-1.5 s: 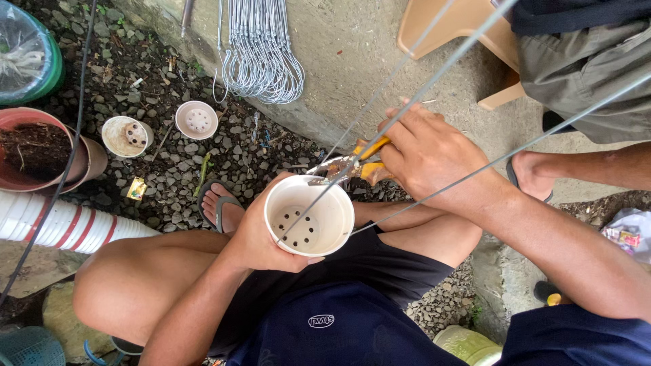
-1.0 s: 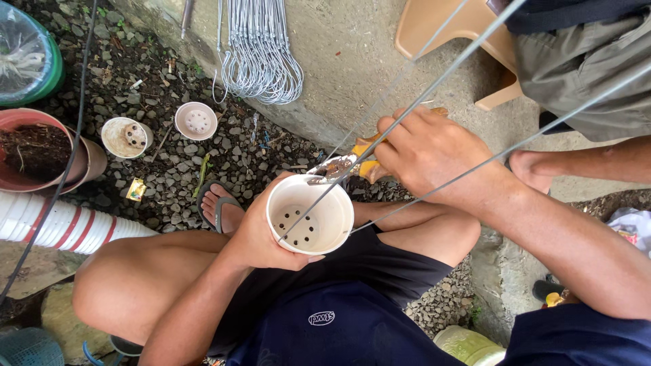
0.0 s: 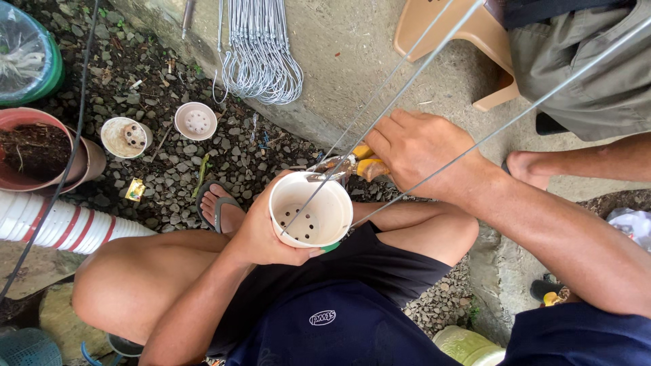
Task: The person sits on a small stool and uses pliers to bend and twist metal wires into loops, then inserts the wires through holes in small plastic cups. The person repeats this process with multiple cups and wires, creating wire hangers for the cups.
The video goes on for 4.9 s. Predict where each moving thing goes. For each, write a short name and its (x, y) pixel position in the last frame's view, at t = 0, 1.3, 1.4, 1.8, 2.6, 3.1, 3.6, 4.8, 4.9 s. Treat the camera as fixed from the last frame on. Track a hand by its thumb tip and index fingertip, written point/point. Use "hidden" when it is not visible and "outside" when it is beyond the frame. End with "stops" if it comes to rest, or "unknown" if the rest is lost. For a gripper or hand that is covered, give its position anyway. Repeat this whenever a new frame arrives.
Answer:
white plastic cup with drain holes: (310, 210) (281, 200) (285, 200) (275, 187) (270, 178) (271, 196) (274, 199) (289, 203) (289, 203)
yellow-handled pliers: (348, 164) (363, 150) (352, 162) (337, 167) (325, 214) (354, 170) (350, 167) (319, 152) (317, 153)
three-strand wire hanger with hook: (399, 97) (291, 84) (298, 91) (183, 61) (82, 128) (205, 99) (201, 101) (383, 101) (375, 103)
left hand: (318, 251)/(316, 180) (293, 245)/(279, 162) (294, 244)/(285, 162) (279, 236)/(247, 135) (305, 220)/(229, 143) (291, 242)/(244, 157) (295, 241)/(255, 165) (310, 247)/(269, 172) (311, 248)/(268, 171)
right hand: (385, 160)/(379, 142) (338, 188)/(333, 159) (324, 208)/(324, 169) (303, 215)/(298, 159) (284, 218)/(317, 187) (341, 184)/(361, 170) (342, 188)/(343, 186) (351, 162)/(332, 136) (352, 159)/(331, 135)

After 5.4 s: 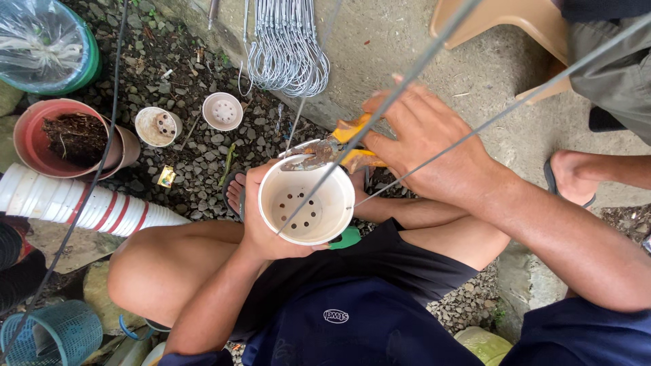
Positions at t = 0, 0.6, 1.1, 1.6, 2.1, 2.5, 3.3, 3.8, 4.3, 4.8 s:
white plastic cup with drain holes: (306, 200) (305, 201) (305, 203) (308, 206) (310, 205) (296, 199) (263, 163) (298, 150) (313, 217) (280, 339)
yellow-handled pliers: (334, 150) (336, 151) (335, 155) (339, 157) (345, 154) (364, 114) (409, 88) stops
three-strand wire hanger with hook: (395, 96) (399, 96) (353, 94) (340, 88) (334, 78) (206, 93) (106, 20) (122, 14) (80, 86) (234, 202)
left hand: (326, 247)/(285, 166) (324, 249)/(284, 170) (320, 249)/(287, 174) (321, 252)/(293, 176) (320, 250)/(292, 171) (306, 252)/(280, 150) (303, 188)/(236, 148) (300, 180)/(256, 145) outside outside
right hand: (381, 155)/(362, 135) (370, 147)/(360, 114) (377, 150)/(359, 116) (372, 153)/(364, 124) (367, 154)/(352, 103) (363, 133)/(357, 117) (358, 135)/(376, 100) (302, 176)/(308, 136) (323, 244)/(314, 199) (365, 184)/(357, 162)

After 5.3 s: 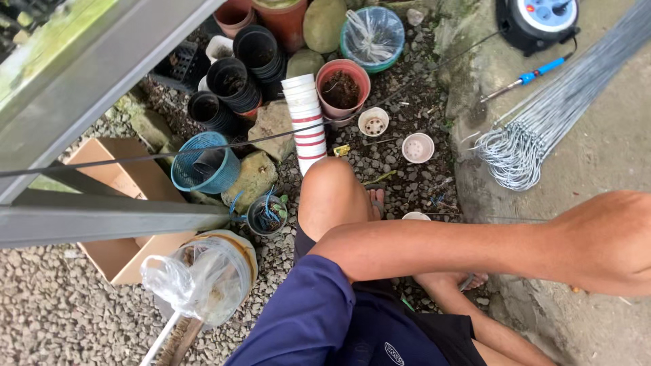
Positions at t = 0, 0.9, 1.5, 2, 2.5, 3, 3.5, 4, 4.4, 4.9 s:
white plastic cup with drain holes: (415, 217) (579, 285) (528, 305) (526, 305) (544, 308) (569, 312) (584, 330) (604, 344) (650, 346) (590, 280)
three-strand wire hanger with hook: (503, 219) outside outside outside outside outside outside outside outside (638, 180)
left hand: outside/(649, 248) outside (553, 274)/(540, 279) (528, 275)/(516, 279) (501, 242)/(525, 212) outside outside outside (625, 250)/outside outside
right hand: (574, 197)/(578, 182) outside (608, 303)/(611, 284) (629, 304)/(630, 286) unknown

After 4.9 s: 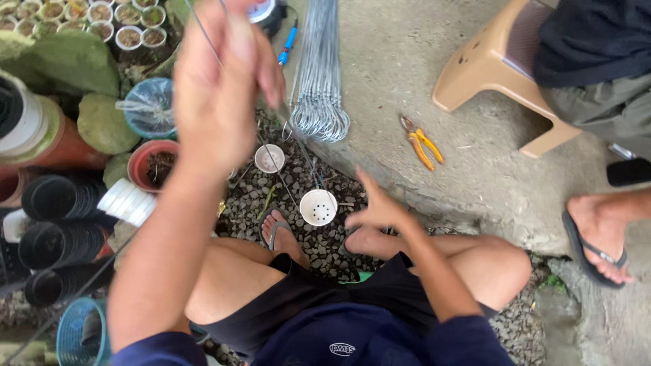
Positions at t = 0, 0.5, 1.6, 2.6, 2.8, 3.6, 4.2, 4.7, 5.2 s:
white plastic cup with drain holes: (318, 207) (341, 221) (347, 227) (324, 55) (318, 46) hidden hidden hidden hidden
three-strand wire hanger with hook: (280, 122) (286, 154) (277, 106) (307, 7) (307, 1) hidden hidden hidden hidden
left hand: (246, 41)/(265, 47) (270, 17)/(271, 33) (305, 160)/(290, 134) (286, 133)/(290, 123) (295, 136)/(297, 127) (327, 237)/(325, 215) (327, 234)/(327, 209) (326, 230)/(326, 205) (324, 173)/(319, 162)
right hand: (345, 222)/(357, 163) (335, 247)/(346, 206) (350, 251)/(350, 214) (327, 54)/(323, 61) (322, 41)/(318, 54) (359, 119)/(364, 116) (341, 111)/(348, 109) (347, 121)/(349, 125) (339, 123)/(350, 118)

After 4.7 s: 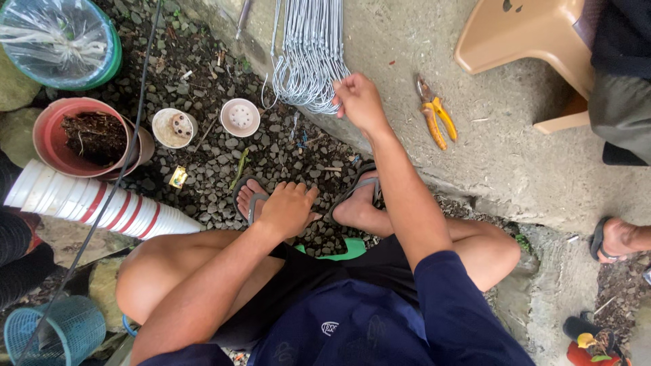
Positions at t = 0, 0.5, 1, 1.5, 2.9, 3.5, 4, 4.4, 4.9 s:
three-strand wire hanger with hook: (273, 53) (273, 53) (273, 53) (273, 53) hidden (375, 152) (419, 207) (408, 254) (355, 239)
left hand: (317, 218)/(314, 188) (314, 157)/(306, 142) (310, 165)/(303, 145) (311, 172)/(300, 159) unknown
right hand: (335, 82)/(336, 86) (328, 90)/(341, 82) (287, 79)/(300, 77) (282, 103)/(277, 98) (318, 232)/(315, 210) (342, 203)/(333, 176) (353, 226)/(357, 219) (363, 234)/(371, 229) (355, 227)/(361, 223)

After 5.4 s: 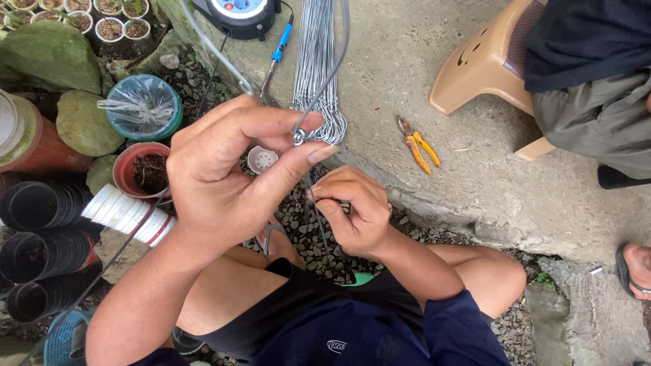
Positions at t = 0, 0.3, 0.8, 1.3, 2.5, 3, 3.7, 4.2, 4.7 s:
three-strand wire hanger with hook: (299, 137) (305, 141) (296, 139) (293, 115) (279, 106) (262, 98) (252, 54) (265, 73) (267, 67)
left hand: (321, 148)/(305, 124) (326, 153)/(307, 126) (319, 148)/(314, 111) (311, 130)/(313, 78) (300, 117)/(299, 93) (286, 101)/(277, 86) (274, 66)/(271, 30) (286, 82)/(291, 59) (285, 73)/(286, 56)
right hand: (317, 199)/(320, 188) (311, 192)/(320, 184) (318, 183)/(323, 178) (323, 180)/(327, 177) (301, 189)/(303, 183) (307, 207)/(309, 200) (309, 220)/(313, 215) (304, 222)/(302, 214) (306, 219)/(303, 214)

